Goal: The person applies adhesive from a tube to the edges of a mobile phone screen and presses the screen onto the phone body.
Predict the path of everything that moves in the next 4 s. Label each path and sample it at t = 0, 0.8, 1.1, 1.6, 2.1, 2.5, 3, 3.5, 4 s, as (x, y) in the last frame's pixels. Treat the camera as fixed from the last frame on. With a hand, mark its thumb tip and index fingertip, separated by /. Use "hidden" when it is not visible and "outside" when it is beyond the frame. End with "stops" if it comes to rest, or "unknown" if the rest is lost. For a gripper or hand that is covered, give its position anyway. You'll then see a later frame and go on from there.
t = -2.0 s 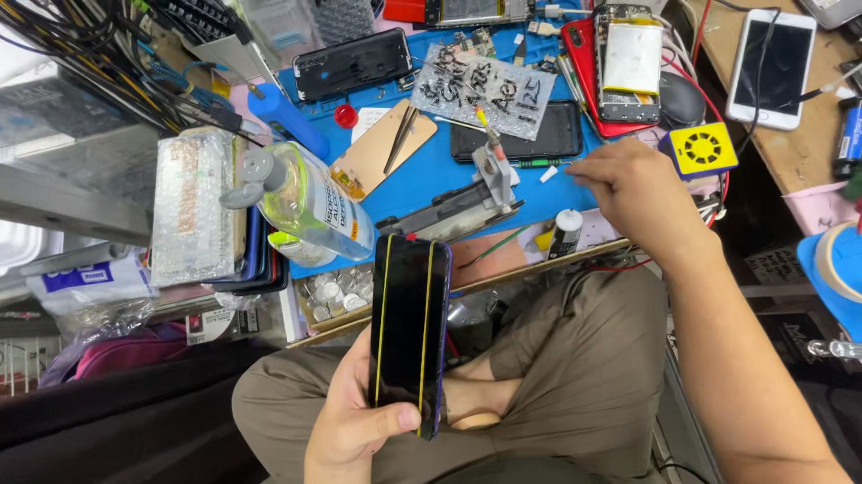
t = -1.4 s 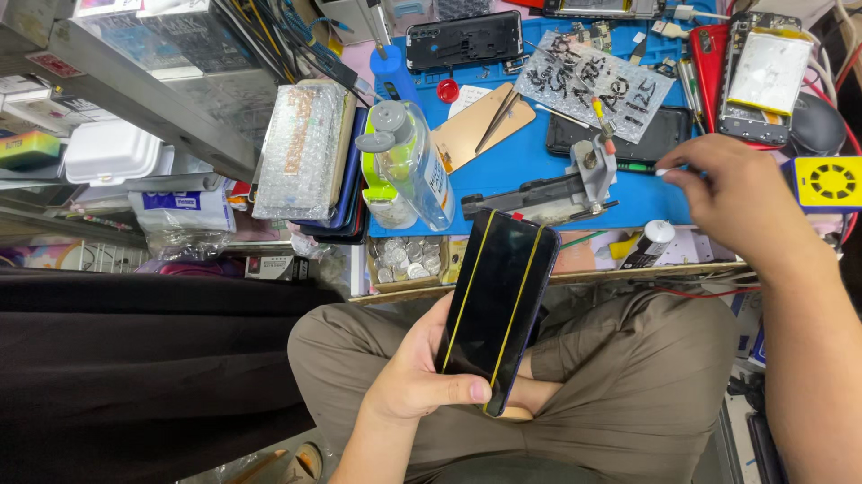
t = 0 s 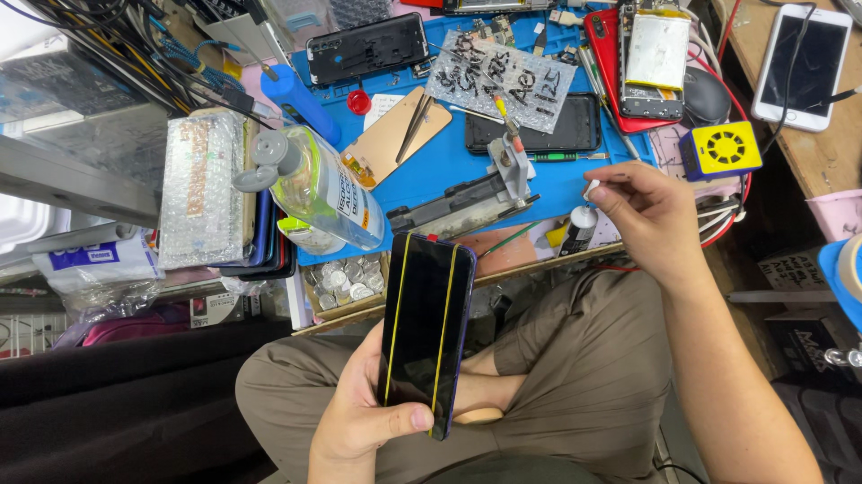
purple smartphone with black screen and rubber bands: (426, 333) (425, 332) (425, 324) (422, 315) (422, 306) (437, 316) (533, 364) (543, 334) (550, 355)
small white tube cap: (591, 188) (588, 191) (580, 200) (571, 202) (574, 205) stops
left hand: (429, 417)/(426, 313) (429, 415)/(424, 310) (421, 413)/(422, 307) (415, 407)/(421, 298) (416, 399)/(419, 289) (416, 407)/(438, 295) (470, 443)/(514, 365) (514, 441)/(475, 380) (517, 393)/(499, 389)
right hand: (594, 191)/(590, 178) (589, 199)/(591, 181) (576, 208)/(590, 201) (573, 201)/(577, 195) (560, 201)/(592, 205) (557, 269)/(551, 240) (544, 299)/(528, 336) (549, 311)/(557, 326) (553, 313)/(558, 343)

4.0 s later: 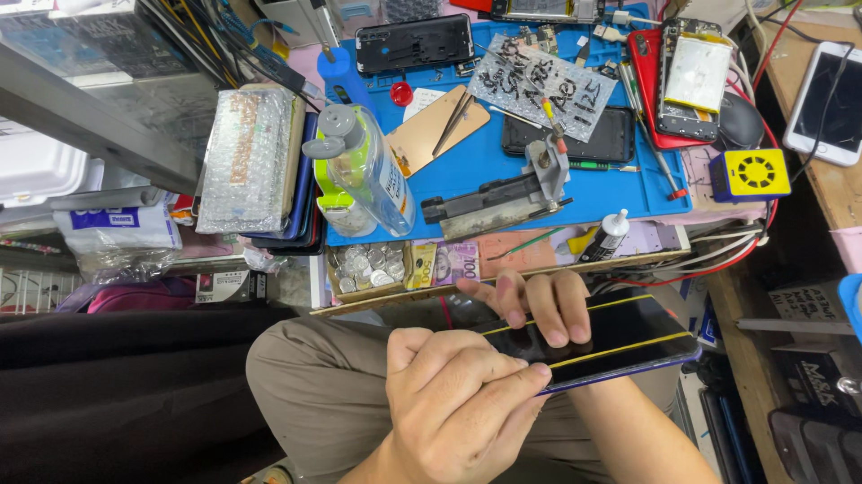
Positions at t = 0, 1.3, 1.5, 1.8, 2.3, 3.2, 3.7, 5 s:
purple smartphone with black screen and rubber bands: (582, 347) (568, 346) (589, 336) (600, 327) (629, 340) (643, 348) (643, 342) (616, 335)
clear isopropyl alcohol bottle: (366, 172) (366, 172) (366, 172) (368, 152) (263, 278) (217, 351) (294, 320) (377, 179)
left hand: (546, 381)/(536, 371) (537, 382)/(528, 364) (503, 380)/(459, 299) (384, 173)/(322, 100) (189, 287)/(73, 230) (156, 384)/(172, 348) (298, 348)/(199, 327) (373, 307)/(371, 305)
right hand: (586, 309)/(585, 339) (570, 324)/(566, 339) (585, 312)/(581, 338) (591, 349)/(596, 333) (629, 322)/(630, 349) (638, 346)/(648, 357) (631, 342)/(643, 349) (618, 319)/(618, 341)

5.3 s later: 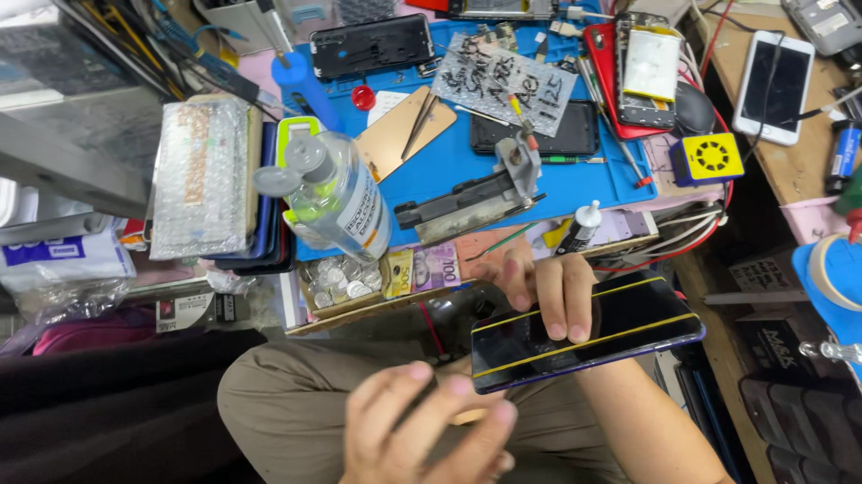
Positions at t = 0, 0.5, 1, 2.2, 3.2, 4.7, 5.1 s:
purple smartphone with black screen and rubber bands: (586, 333) (585, 343) (589, 345) (594, 338) (553, 368) (609, 345) (618, 345)
left hand: (505, 443)/(499, 407) (545, 441)/(549, 398) (550, 453)/(565, 398) (530, 463)/(525, 407) outside/(598, 393) (522, 444)/(520, 409) (506, 437)/(509, 414)
right hand: (572, 322)/(584, 337) (573, 339)/(583, 354) (577, 350)/(588, 354) (579, 332)/(597, 346) (540, 369)/(550, 387) (595, 331)/(617, 349) (613, 320)/(633, 343)

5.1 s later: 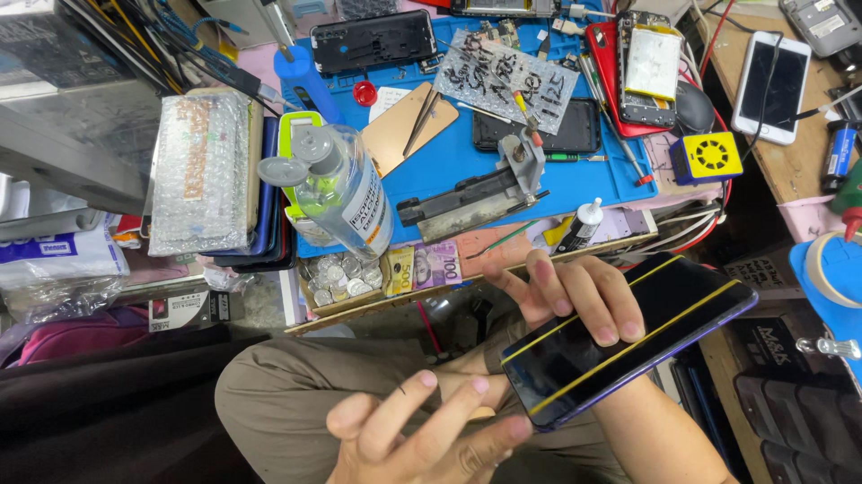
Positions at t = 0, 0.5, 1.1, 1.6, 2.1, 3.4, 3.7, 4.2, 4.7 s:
purple smartphone with black screen and rubber bands: (625, 339) (617, 336) (613, 350) (579, 364) (602, 354) (631, 334) (621, 339) (633, 344) (626, 357)
left hand: (512, 428)/(517, 404) (520, 436)/(531, 410) (575, 453)/(579, 398) (624, 479)/(625, 388) (564, 446)/(571, 405) (388, 334)/(377, 300) (517, 403)/(504, 356) (586, 398)/(575, 382) (564, 398)/(561, 383)
right hand: (621, 314)/(640, 337) (620, 304)/(637, 326) (604, 353)/(607, 367) (548, 354)/(569, 382) (606, 353)/(585, 373) (623, 322)/(635, 340) (620, 324)/(627, 342) (621, 351)/(629, 360) (608, 368)/(616, 374)

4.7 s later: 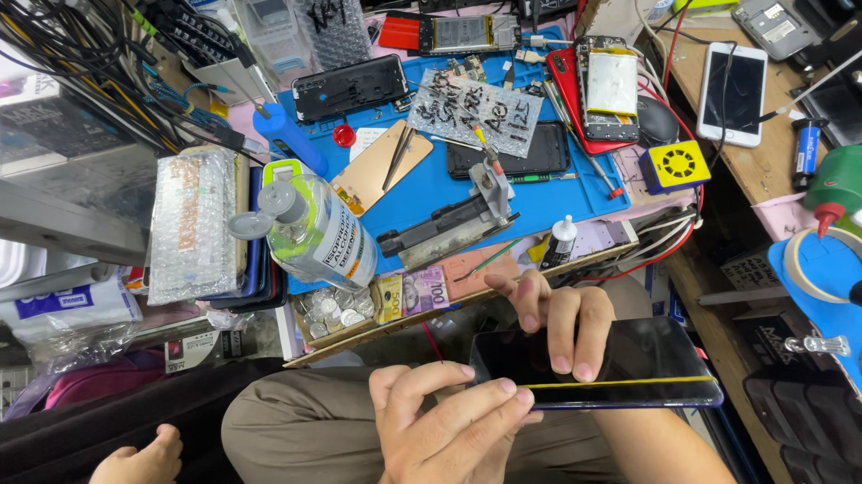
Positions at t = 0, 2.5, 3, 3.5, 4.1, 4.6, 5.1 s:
purple smartphone with black screen and rubber bands: (593, 366) (444, 337) (442, 349) (447, 364) (425, 362) (335, 324) (438, 346)
yellow rubber band: hidden outside outside (467, 331) (487, 336) (381, 305) (438, 316)
left hand: (536, 412)/(527, 397) (452, 349)/(433, 298) (456, 392)/(430, 306) (455, 407)/(436, 336) (426, 397)/(398, 337) (385, 356)/(336, 310) (446, 375)/(436, 313)
right hand: (579, 378)/(590, 383) outside outside (468, 376)/(446, 237) (477, 396)/(439, 241) (463, 376)/(457, 321) (467, 392)/(467, 430)

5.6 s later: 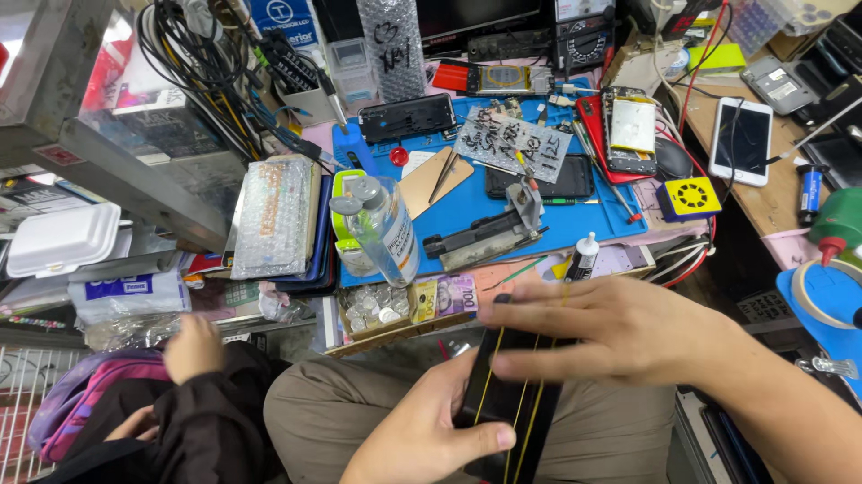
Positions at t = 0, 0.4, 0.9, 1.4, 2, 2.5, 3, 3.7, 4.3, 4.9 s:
purple smartphone with black screen and rubber bands: (515, 387) (461, 348) (491, 356) (503, 351) (495, 359) (494, 360) (496, 346) (579, 351) (582, 354) (579, 343)
clear isopropyl alcohol bottle: (381, 231) (381, 231) (381, 231) (381, 231) (381, 231) (381, 231) (381, 231) (375, 235) (231, 318) (325, 288)
yellow rubber band: (531, 410) (483, 333) (502, 356) hidden hidden (494, 365) (502, 357) hidden hidden hidden
left hand: (516, 438)/(523, 359) (469, 382)/(448, 328) (475, 391)/(456, 335) (498, 361)/(493, 341) (437, 363)/(442, 342) (435, 380)/(412, 338) (464, 370)/(451, 349) (388, 242)/(356, 180) (167, 354)/(176, 314) (319, 315)/(243, 278)
right hand: (555, 365)/(511, 370) (570, 422)/(540, 330) (514, 352)/(498, 327) (516, 366)/(504, 342) (521, 400)/(508, 308) (551, 363)/(542, 339) (592, 367)/(554, 282) (600, 357)/(581, 341) (606, 361)/(583, 344) (598, 342)/(578, 329)

